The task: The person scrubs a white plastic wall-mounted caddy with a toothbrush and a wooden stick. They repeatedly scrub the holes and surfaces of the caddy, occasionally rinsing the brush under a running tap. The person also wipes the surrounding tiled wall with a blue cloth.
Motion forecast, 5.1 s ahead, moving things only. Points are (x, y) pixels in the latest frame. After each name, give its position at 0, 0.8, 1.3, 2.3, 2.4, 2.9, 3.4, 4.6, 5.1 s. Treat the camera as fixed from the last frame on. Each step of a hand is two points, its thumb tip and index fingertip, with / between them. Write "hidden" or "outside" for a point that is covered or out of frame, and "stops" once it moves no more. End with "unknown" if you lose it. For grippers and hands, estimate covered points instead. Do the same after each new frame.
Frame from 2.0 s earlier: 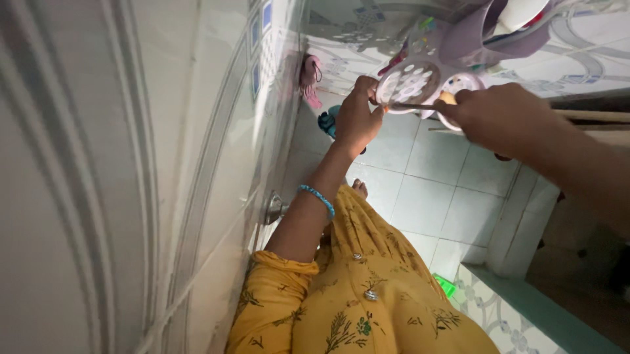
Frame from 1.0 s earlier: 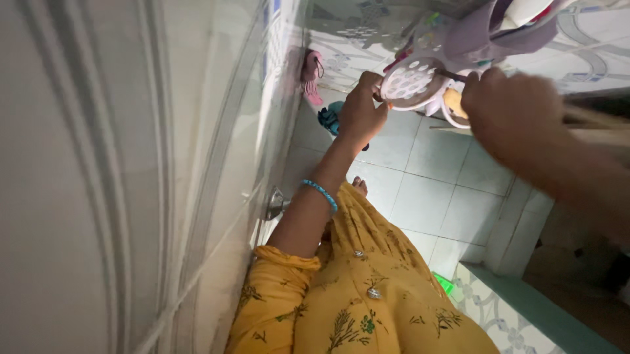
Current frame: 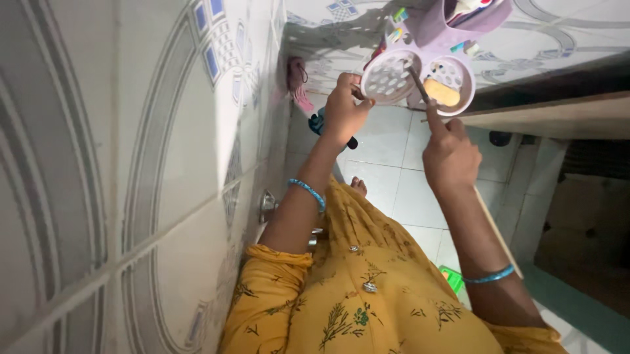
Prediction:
long wooden stick with dark tip: (422, 91) (416, 86) (415, 81) (414, 89) (420, 87) (419, 94) (422, 93) (395, 99) (392, 100)
blue cloth with black pattern: (317, 123) (353, 138) stops
right hand: (441, 138)/(429, 103) (427, 135)/(423, 100) (429, 132)/(423, 97) (426, 140)/(421, 102) (433, 133)/(428, 98) (431, 144)/(428, 106) (432, 143)/(430, 105) (413, 143)/(404, 111) (412, 145)/(402, 113)

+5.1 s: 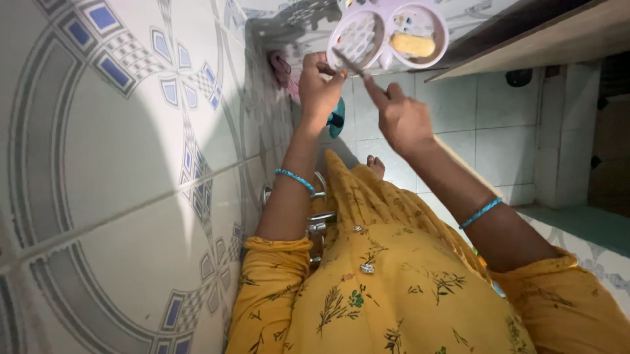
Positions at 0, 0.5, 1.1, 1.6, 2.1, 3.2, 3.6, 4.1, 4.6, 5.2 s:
long wooden stick with dark tip: (353, 67) (354, 70) (372, 51) (372, 50) (365, 57) (369, 42) (363, 45) (353, 60) (369, 48) (355, 62)
left hand: (343, 73)/(328, 58) (345, 73)/(329, 59) (345, 74)/(331, 60) (344, 76)/(331, 62) (342, 77)/(328, 61) (339, 74)/(324, 53) (339, 77)/(322, 32) stops
right hand: (390, 104)/(367, 76) (389, 106)/(367, 78) (397, 94)/(383, 63) (395, 91)/(382, 61) (390, 98)/(375, 68) (389, 83)/(379, 54) (388, 85)/(375, 55) (379, 99)/(364, 69) (391, 88)/(379, 58) (377, 96)/(365, 69)

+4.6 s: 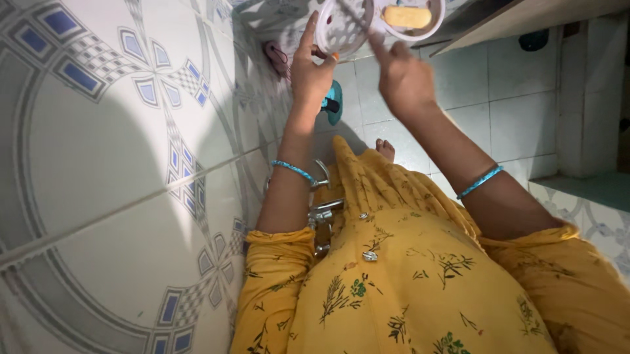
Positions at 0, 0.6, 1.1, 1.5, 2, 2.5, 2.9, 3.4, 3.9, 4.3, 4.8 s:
long wooden stick with dark tip: (360, 24) (347, 40) (346, 49) (351, 42) (347, 51) (350, 57) (351, 55) (354, 48) (355, 39) (350, 54) (344, 56)
right hand: (388, 64)/(372, 33) (374, 74)/(357, 46) (383, 75)/(359, 52) (396, 62)/(366, 42) (379, 74)/(359, 53) (384, 78)/(362, 61) (386, 79)/(364, 59) (395, 80)/(369, 53) (394, 75)/(371, 46) (387, 91)/(364, 59) (380, 94)/(358, 62)

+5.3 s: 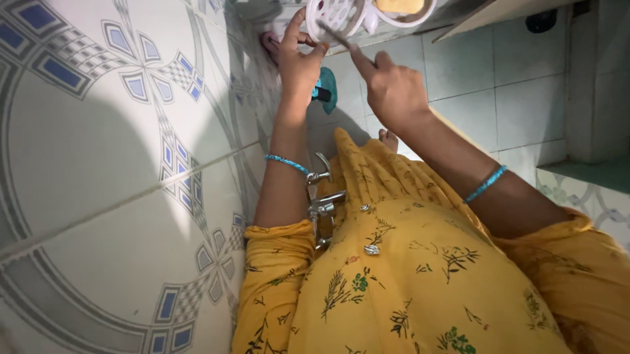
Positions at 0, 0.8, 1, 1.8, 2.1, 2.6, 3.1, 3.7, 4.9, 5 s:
long wooden stick with dark tip: (341, 39) (340, 45) (343, 17) (475, 121) (375, 45) (377, 35) (370, 28) (345, 16) (335, 27) (337, 25)
blue cloth with black pattern: (326, 90) (326, 91) (324, 91) (357, 91) (428, 175) (399, 146) (377, 128) (316, 73) (311, 89) (312, 92)
left hand: (327, 48)/(306, 11) (327, 47)/(307, 10) (325, 50)/(305, 12) (529, 245)/(474, 219) (576, 278)/(567, 272) (519, 163)/(545, 246) (490, 298)/(437, 240) (310, 28)/(311, 16) (304, 27)/(311, 14) (304, 27)/(309, 12)
right hand: (378, 81)/(355, 47) (375, 80)/(351, 47) (380, 57)/(357, 23) (391, 82)/(372, 58) (409, 75)/(388, 52) (414, 71)/(391, 45) (410, 60)/(385, 35) (376, 54)/(359, 24) (376, 64)/(351, 34) (380, 60)/(353, 32)

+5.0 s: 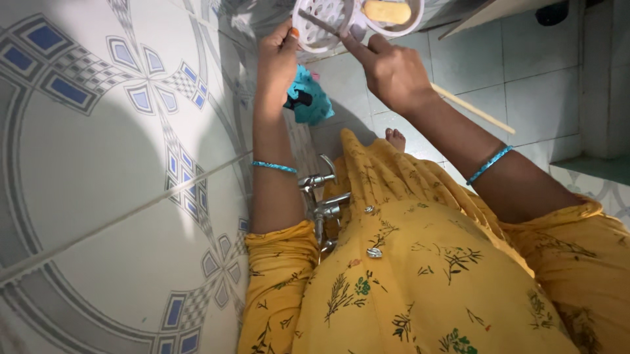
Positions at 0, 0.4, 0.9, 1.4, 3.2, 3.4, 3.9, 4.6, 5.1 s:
long wooden stick with dark tip: (328, 29) (327, 35) (329, 23) (331, 24) hidden hidden (501, 16) (510, 24) (517, 68)
blue cloth with black pattern: (308, 95) (302, 85) (306, 94) (304, 79) (290, 97) stops
left hand: (297, 31)/(301, 16) (296, 29)/(303, 12) (297, 25)/(301, 7) (299, 25)/(305, 8) (317, 36)/(313, 42) (315, 40)/(311, 47) stops

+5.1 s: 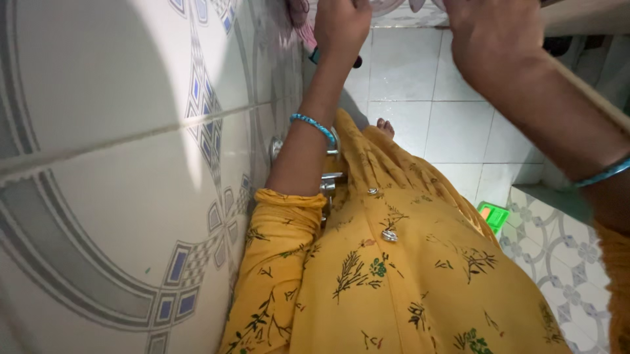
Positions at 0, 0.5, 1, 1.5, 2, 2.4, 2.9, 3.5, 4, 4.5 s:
long wooden stick with dark tip: (587, 94) (571, 107) (572, 107) (565, 113) (574, 111) (550, 123) (565, 111) (536, 131) (527, 119) (532, 134)
blue cloth with black pattern: (315, 56) (315, 56) (318, 55) (318, 56) (321, 57) (322, 55) (321, 59) (359, 66) (361, 65) (364, 67)
left hand: outside/(352, 2) outside outside outside outside outside outside stops
right hand: (464, 26)/outside (459, 26)/(458, 4) (463, 24)/(462, 6) (463, 28)/(460, 8) (469, 27)/(461, 3) (467, 37)/outside (470, 26)/outside (456, 39)/(450, 0) (463, 34)/outside (454, 40)/(443, 3)

